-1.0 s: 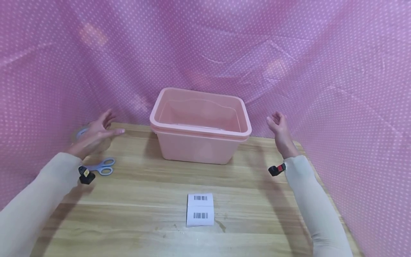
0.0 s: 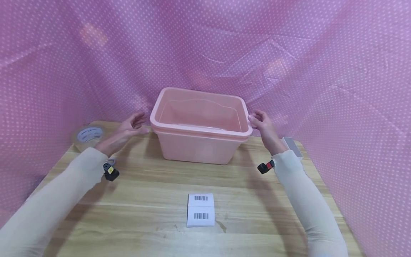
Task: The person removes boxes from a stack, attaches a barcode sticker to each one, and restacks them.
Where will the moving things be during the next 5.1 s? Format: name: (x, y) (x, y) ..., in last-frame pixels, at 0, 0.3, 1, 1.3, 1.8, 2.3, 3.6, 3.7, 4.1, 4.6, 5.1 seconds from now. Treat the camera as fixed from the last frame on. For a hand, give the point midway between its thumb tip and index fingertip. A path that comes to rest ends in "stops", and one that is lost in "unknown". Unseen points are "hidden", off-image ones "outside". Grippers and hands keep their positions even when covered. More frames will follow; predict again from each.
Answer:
pink plastic bin: (202, 117) (202, 117) (202, 117) (201, 117) (201, 117) (201, 116) (197, 115) stops
left hand: (144, 120) (150, 121) (158, 125) (157, 124) (157, 123) (157, 125) (154, 127) (154, 127) (152, 127) stops
right hand: (249, 113) (246, 113) (244, 113) (239, 116) (239, 118) (239, 116) (235, 112) stops

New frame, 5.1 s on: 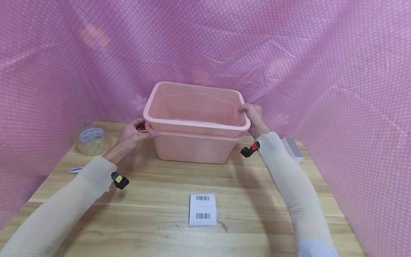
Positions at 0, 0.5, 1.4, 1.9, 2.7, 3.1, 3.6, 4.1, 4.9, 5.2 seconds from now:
pink plastic bin: (197, 112) (198, 109) (195, 107) (197, 102) (195, 93) (195, 87) (197, 81) (205, 78) (224, 75) (232, 77)
pink plastic bin: (194, 145) (194, 145) (193, 145) (192, 145) (189, 144) (188, 143) (187, 143) (182, 141) (174, 131) (170, 130)
left hand: (152, 127) (152, 127) (152, 126) (152, 124) (149, 125) (146, 125) (147, 124) (141, 125) (130, 124) (126, 127)
right hand: (236, 110) (238, 107) (238, 104) (242, 101) (245, 95) (248, 92) (253, 88) (265, 83) (282, 85) (290, 87)

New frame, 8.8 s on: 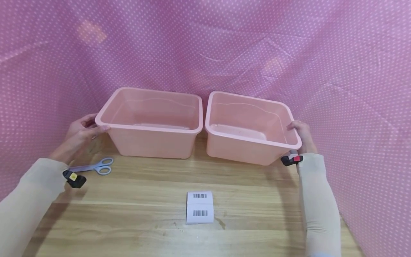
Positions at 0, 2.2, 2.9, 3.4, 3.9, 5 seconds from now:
left hand: (104, 122) (107, 113) (107, 114) (106, 113) (104, 116) (120, 138)

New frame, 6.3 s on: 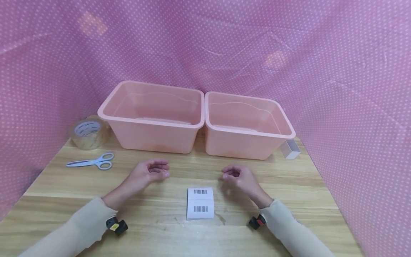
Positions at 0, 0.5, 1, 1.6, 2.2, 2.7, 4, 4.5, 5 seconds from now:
barcode sticker backing sheet: (200, 204) (200, 204) (202, 206) (200, 200) (200, 184) (199, 161) (198, 168) (198, 174) (198, 176)
white barcode sticker: (200, 193) (200, 193) (202, 194) (201, 188) (201, 172) (201, 152) (199, 157) (198, 160) (195, 165)
left hand: (166, 168) (179, 181) (188, 189) (189, 184) (188, 169) (184, 153) (188, 163) (191, 167) (192, 168)
right hand: (220, 174) (212, 188) (210, 193) (207, 187) (207, 172) (208, 155) (199, 161) (195, 165) (194, 167)

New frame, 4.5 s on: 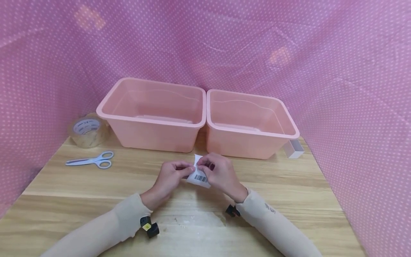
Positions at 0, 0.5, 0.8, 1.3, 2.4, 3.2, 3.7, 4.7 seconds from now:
barcode sticker backing sheet: (199, 174) (199, 177) (199, 179) (199, 179) (199, 181) (198, 191) (198, 194) (199, 195)
white barcode sticker: (199, 160) (196, 165) (198, 165) (202, 166) (215, 163) (215, 161) (211, 162) (200, 171)
left hand: (192, 167) (193, 169) (194, 169) (192, 169) (189, 172) (192, 180) (191, 181) (194, 173)
right hand: (196, 166) (195, 168) (196, 167) (203, 160) (215, 151) (216, 149) (213, 152) (206, 159)

